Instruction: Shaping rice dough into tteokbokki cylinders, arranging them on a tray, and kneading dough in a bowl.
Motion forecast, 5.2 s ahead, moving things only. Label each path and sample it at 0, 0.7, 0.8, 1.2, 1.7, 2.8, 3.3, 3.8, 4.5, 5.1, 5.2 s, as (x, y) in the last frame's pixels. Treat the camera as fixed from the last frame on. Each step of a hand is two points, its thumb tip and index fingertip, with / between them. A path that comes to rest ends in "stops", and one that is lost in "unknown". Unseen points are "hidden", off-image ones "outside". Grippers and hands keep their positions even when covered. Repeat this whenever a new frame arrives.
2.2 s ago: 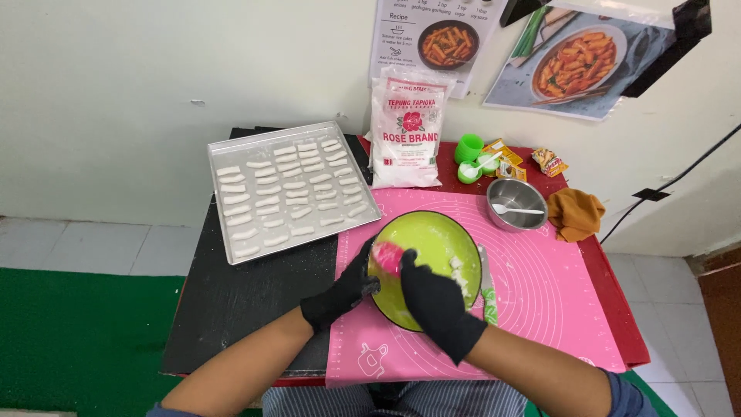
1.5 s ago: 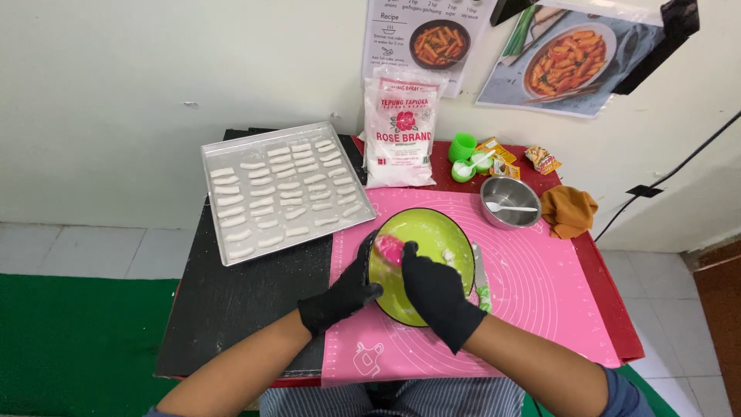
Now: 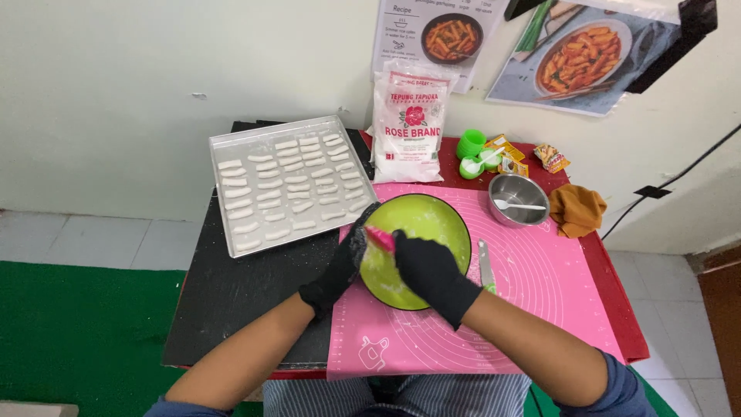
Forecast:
green bowl with black rim: (415, 251) (420, 246) (417, 242) (420, 247) (421, 250) (423, 240) (423, 246) (418, 234) (413, 245) (418, 256) (418, 255)
pink plastic rice paddle: (384, 241) (395, 221) (380, 238) (389, 228) (397, 222) (422, 209) (420, 216) (396, 220) (386, 229) (408, 218) (405, 222)
white rice dough lump: hidden hidden (453, 254) (455, 258) hidden (413, 256) (414, 265) hidden hidden (403, 276) (402, 275)
left hand: (364, 235)/(367, 222) (356, 224)/(362, 210) (351, 231)/(361, 221) (351, 229)/(361, 216) (357, 223)/(367, 213) (372, 230)/(371, 208) (364, 222)/(374, 208) (383, 240)/(366, 203) (376, 253)/(364, 204) (381, 261)/(372, 211) (381, 263)/(374, 210)
right hand: (404, 254)/(402, 234) (406, 239)/(411, 215) (395, 253)/(396, 226) (404, 244)/(406, 221) (404, 235)/(414, 233) (427, 224)/(437, 211) (425, 225)/(431, 216) (408, 234)/(405, 210) (399, 237)/(399, 221) (416, 232)/(421, 221) (417, 231)/(423, 225)

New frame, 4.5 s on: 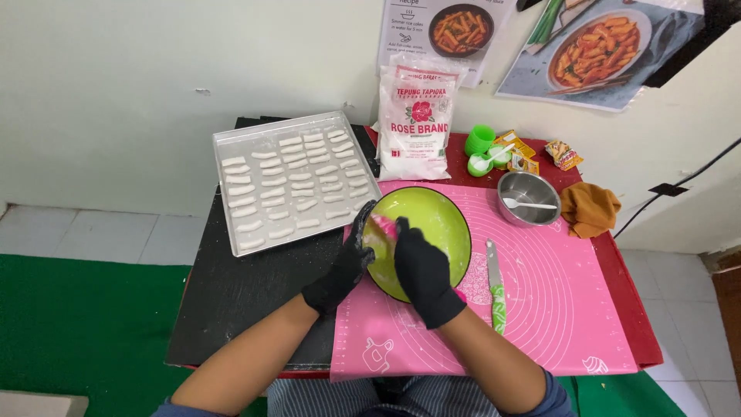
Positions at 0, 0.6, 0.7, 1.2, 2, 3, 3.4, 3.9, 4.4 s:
green bowl with black rim: (417, 244) (422, 255) (422, 254) (419, 246) (419, 252) (417, 261) (415, 260) (418, 262) (407, 265)
pink plastic rice paddle: (389, 228) (412, 217) (408, 221) (388, 237) (416, 215) (393, 240) (400, 228) (414, 223) (379, 254)
white rice dough lump: hidden (406, 276) (405, 275) (404, 273) (404, 271) (397, 291) (400, 284) (403, 284) (387, 298)
left hand: (379, 253)/(367, 202) (384, 261)/(375, 209) (383, 262)/(377, 208) (384, 262)/(367, 206) (383, 265)/(378, 204) (374, 260)/(366, 218) (377, 264)/(369, 215) (378, 271)/(379, 213) (335, 228)/(332, 225)
right hand: (402, 236)/(402, 220) (419, 231)/(425, 220) (421, 230)/(427, 224) (408, 245)/(401, 223) (427, 223)/(428, 205) (403, 252)/(401, 236) (411, 244)/(409, 224) (426, 237)/(424, 218) (398, 269)/(388, 250)

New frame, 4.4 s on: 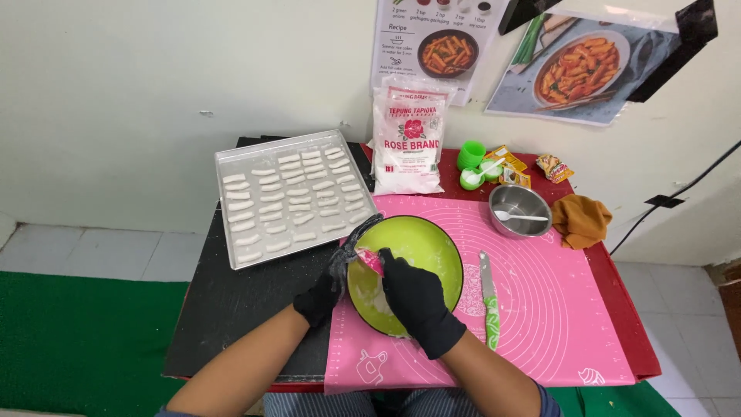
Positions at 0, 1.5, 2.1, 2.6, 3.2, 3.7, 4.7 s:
pink plastic rice paddle: (374, 262) (365, 280) (363, 280) (387, 241) (364, 257) (361, 266) (358, 272)
white rice dough lump: (382, 305) (373, 309) (379, 300) (383, 292) (371, 298) stops
left hand: (334, 239)/(332, 237) (346, 248)/(358, 238) (362, 239)/(372, 222) (367, 229)/(378, 209) (358, 235)/(378, 220) (357, 243)/(367, 239) (371, 240)/(368, 235)
right hand: (392, 276)/(383, 258) (392, 279)/(375, 258) (385, 284)/(375, 262) (411, 243)/(399, 225) (389, 260)/(377, 238) (388, 272)/(372, 250) (383, 276)/(369, 255)

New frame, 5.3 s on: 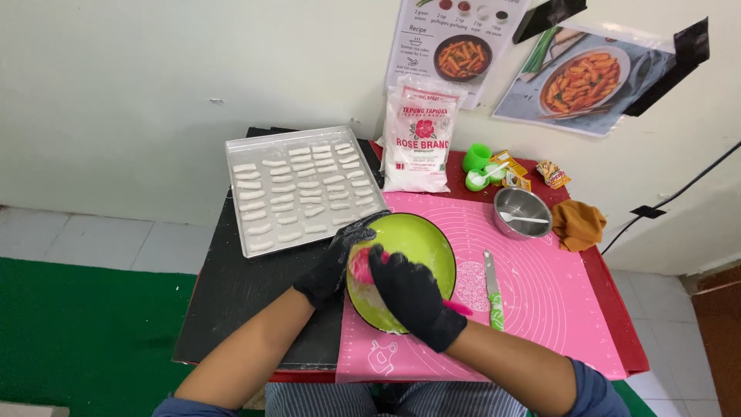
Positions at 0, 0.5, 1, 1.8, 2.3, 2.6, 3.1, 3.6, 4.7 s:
pink plastic rice paddle: (365, 268) (377, 247) (374, 252) (372, 302) (371, 313) (366, 271) (368, 292) (383, 275) (379, 279)
white rice dough lump: (373, 297) (381, 291) (380, 292) (381, 275) (378, 280) (380, 308) (381, 303) stops
left hand: (364, 233)/(376, 226) (372, 232)/(379, 229) (377, 220)/(382, 214) (379, 239)/(393, 217) (383, 242)/(399, 221) (391, 250)/(381, 237) (393, 239)/(399, 227) (388, 229)/(391, 220) (377, 235)/(384, 228)
right hand: (389, 267)/(379, 247) (400, 251)/(385, 231) (399, 253)/(384, 232) (395, 298)/(380, 281) (394, 306)/(376, 292) (387, 277)/(369, 255) (388, 296)/(371, 275) (410, 282)/(391, 258) (403, 283)/(392, 258)

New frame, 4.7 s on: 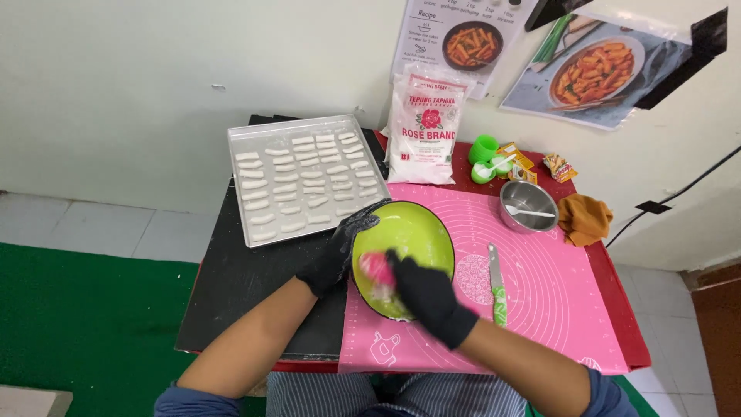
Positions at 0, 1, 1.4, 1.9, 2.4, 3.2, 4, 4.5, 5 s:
pink plastic rice paddle: (380, 270) (409, 224) (393, 240) (408, 253) (416, 233) (402, 256) (413, 257) (400, 274) (405, 261)
white rice dough lump: (383, 292) (392, 282) (389, 281) (392, 282) (393, 279) (392, 280) (394, 277) (386, 281) (389, 275)
left hand: (379, 225)/(386, 218) (381, 230)/(385, 202) (373, 226)/(376, 209) (380, 243)/(389, 198) (379, 244)/(387, 200) (382, 242)/(389, 197) (380, 242)/(386, 196) (377, 239)/(382, 194) (374, 239)/(379, 194)
right hand: (403, 274)/(393, 249) (416, 237)/(419, 219) (404, 256)/(403, 235) (422, 268)/(420, 245) (424, 252)/(425, 230) (418, 269)/(414, 242) (425, 269)/(426, 247) (412, 289)/(412, 255) (412, 272)/(414, 249)

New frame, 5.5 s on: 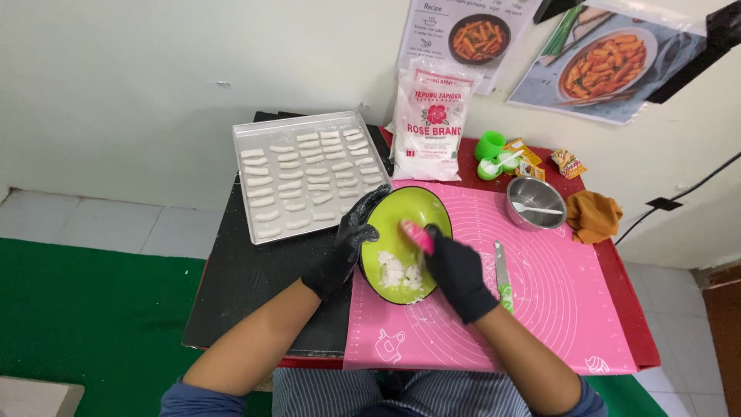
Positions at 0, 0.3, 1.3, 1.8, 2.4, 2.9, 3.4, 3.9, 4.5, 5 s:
green bowl with black rim: (406, 246) (405, 244) (415, 283) (430, 281) (433, 267) (435, 264) (436, 267) (435, 258) stops
pink plastic rice paddle: (420, 237) (411, 259) (413, 269) (422, 243) (438, 230) (430, 229) (421, 229) (438, 220) (436, 228) (447, 231)
white rice dough lump: (397, 272) (394, 270) (422, 312) (435, 301) (441, 286) (439, 282) (440, 286) (444, 274) stops
left hand: (381, 237)/(384, 190) (380, 227)/(380, 189) (392, 239)/(396, 236) (405, 261)/(407, 224) (415, 265)/(401, 227) (414, 256)/(401, 221) (411, 258)/(403, 226) (411, 255)/(398, 218) (419, 262)/(404, 225) (419, 263)/(404, 224)
right hand: (424, 253)/(428, 229) (416, 270)/(418, 247) (409, 289)/(424, 251) (423, 261)/(432, 232) (443, 251)/(449, 225) (433, 247)/(442, 223) (438, 247)/(436, 225) (435, 234)/(443, 208) (434, 231)/(452, 214) (439, 237)/(465, 212)

